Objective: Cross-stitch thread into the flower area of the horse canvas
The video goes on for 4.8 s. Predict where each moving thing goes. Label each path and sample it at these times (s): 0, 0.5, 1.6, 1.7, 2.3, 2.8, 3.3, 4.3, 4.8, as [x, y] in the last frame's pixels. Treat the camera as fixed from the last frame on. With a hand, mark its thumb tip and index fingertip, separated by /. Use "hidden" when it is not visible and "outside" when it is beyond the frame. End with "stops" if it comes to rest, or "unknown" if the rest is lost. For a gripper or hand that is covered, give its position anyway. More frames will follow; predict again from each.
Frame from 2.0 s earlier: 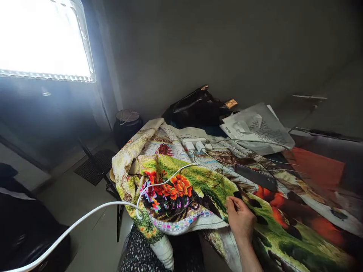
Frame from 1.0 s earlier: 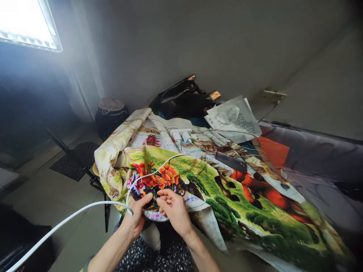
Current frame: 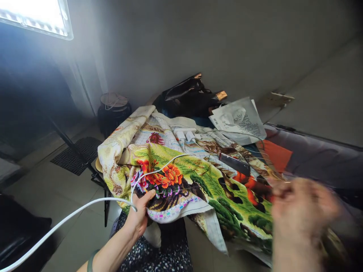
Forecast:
needle with green thread: [285, 182] [159, 200] [155, 203] [155, 203] [154, 201] [155, 198] [158, 193] [297, 178] [161, 202]
left hand: [155, 190]/[155, 185] [155, 190]/[154, 190] [155, 191]/[151, 194] [154, 191]/[151, 194] [154, 192]/[149, 193] [154, 192]/[151, 194] [157, 192]/[154, 188] [154, 194]/[149, 184] [155, 193]/[152, 192]
right hand: [270, 179]/[276, 191] [162, 201]/[159, 204] [156, 203]/[156, 208] [155, 203]/[156, 208] [157, 202]/[153, 207] [157, 199]/[155, 200] [162, 196]/[158, 192] [327, 175]/[331, 191] [164, 204]/[159, 204]

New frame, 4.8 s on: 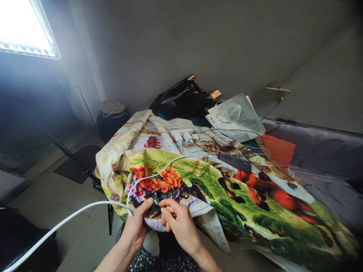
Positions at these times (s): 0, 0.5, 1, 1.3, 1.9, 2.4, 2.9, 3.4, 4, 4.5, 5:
needle with green thread: [159, 206] [158, 205] [157, 205] [157, 204] [156, 206] [156, 206] [153, 200] [156, 203] [158, 207] [163, 211] [175, 205]
left hand: [153, 197]/[150, 197] [153, 199]/[150, 197] [153, 199]/[148, 198] [154, 200]/[151, 198] [153, 199]/[150, 199] [153, 199]/[150, 201] [153, 200]/[151, 193] [150, 199]/[146, 188] [153, 202]/[149, 190] [153, 199]/[151, 191] [152, 200]/[148, 189]
right hand: [162, 208]/[158, 208] [161, 207]/[155, 205] [160, 206]/[155, 208] [161, 207]/[155, 208] [161, 208]/[155, 210] [160, 207]/[155, 210] [158, 200]/[153, 203] unknown

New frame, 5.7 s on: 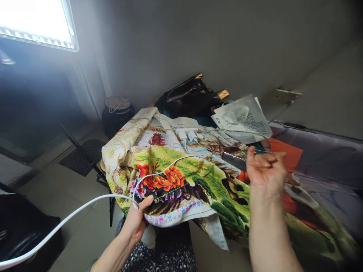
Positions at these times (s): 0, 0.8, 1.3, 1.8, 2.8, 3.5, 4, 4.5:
needle with green thread: [254, 152] [157, 204] [156, 203] [154, 207] [155, 205] [157, 198] [158, 200] [158, 203]
left hand: [154, 195]/[147, 183] [154, 196]/[151, 189] [154, 196]/[150, 186] [154, 195]/[149, 198] [155, 195]/[150, 195] [156, 199]/[152, 186] [153, 197]/[147, 183] [155, 199]/[152, 186]
right hand: [279, 144]/[275, 162] [159, 204]/[155, 206] [160, 204]/[156, 214] [154, 205]/[156, 211] [156, 206]/[154, 210] [160, 197]/[157, 200] unknown

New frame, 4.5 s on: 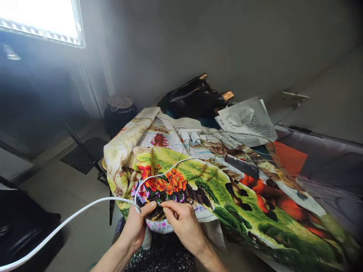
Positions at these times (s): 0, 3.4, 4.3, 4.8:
left hand: [157, 201]/[154, 187] [159, 209]/[154, 190] [163, 210]/[158, 191] [164, 209]/[156, 189]

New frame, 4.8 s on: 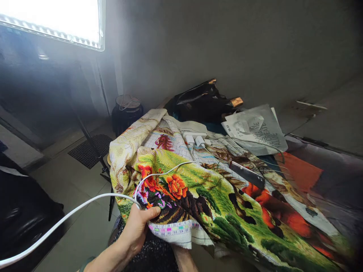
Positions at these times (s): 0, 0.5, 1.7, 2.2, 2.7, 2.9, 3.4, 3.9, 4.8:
left hand: [164, 206]/[157, 187] [164, 199]/[160, 184] [162, 191]/[158, 183] [161, 192]/[159, 186] [161, 192]/[157, 184] [160, 192]/[157, 185] [161, 193]/[157, 185] stops

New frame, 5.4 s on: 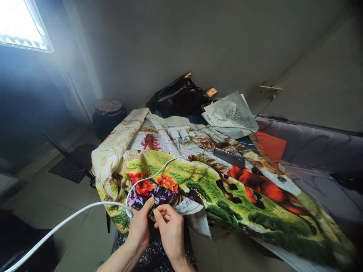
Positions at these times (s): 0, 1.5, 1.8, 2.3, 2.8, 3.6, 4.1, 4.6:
needle with green thread: [153, 209] [154, 207] [154, 207] [154, 207] [154, 208] [155, 208] [156, 208] [154, 201]
left hand: [152, 197]/[146, 192] [153, 198]/[149, 193] [153, 198]/[149, 203] [154, 198]/[150, 200] [154, 199]/[147, 208] [153, 198]/[148, 201] stops
right hand: [156, 209]/[154, 214] [157, 207]/[155, 212] [156, 207]/[155, 212] [156, 207]/[155, 212] [155, 207]/[155, 212] [157, 210]/[154, 212] [157, 210]/[156, 212] [159, 204]/[153, 207]

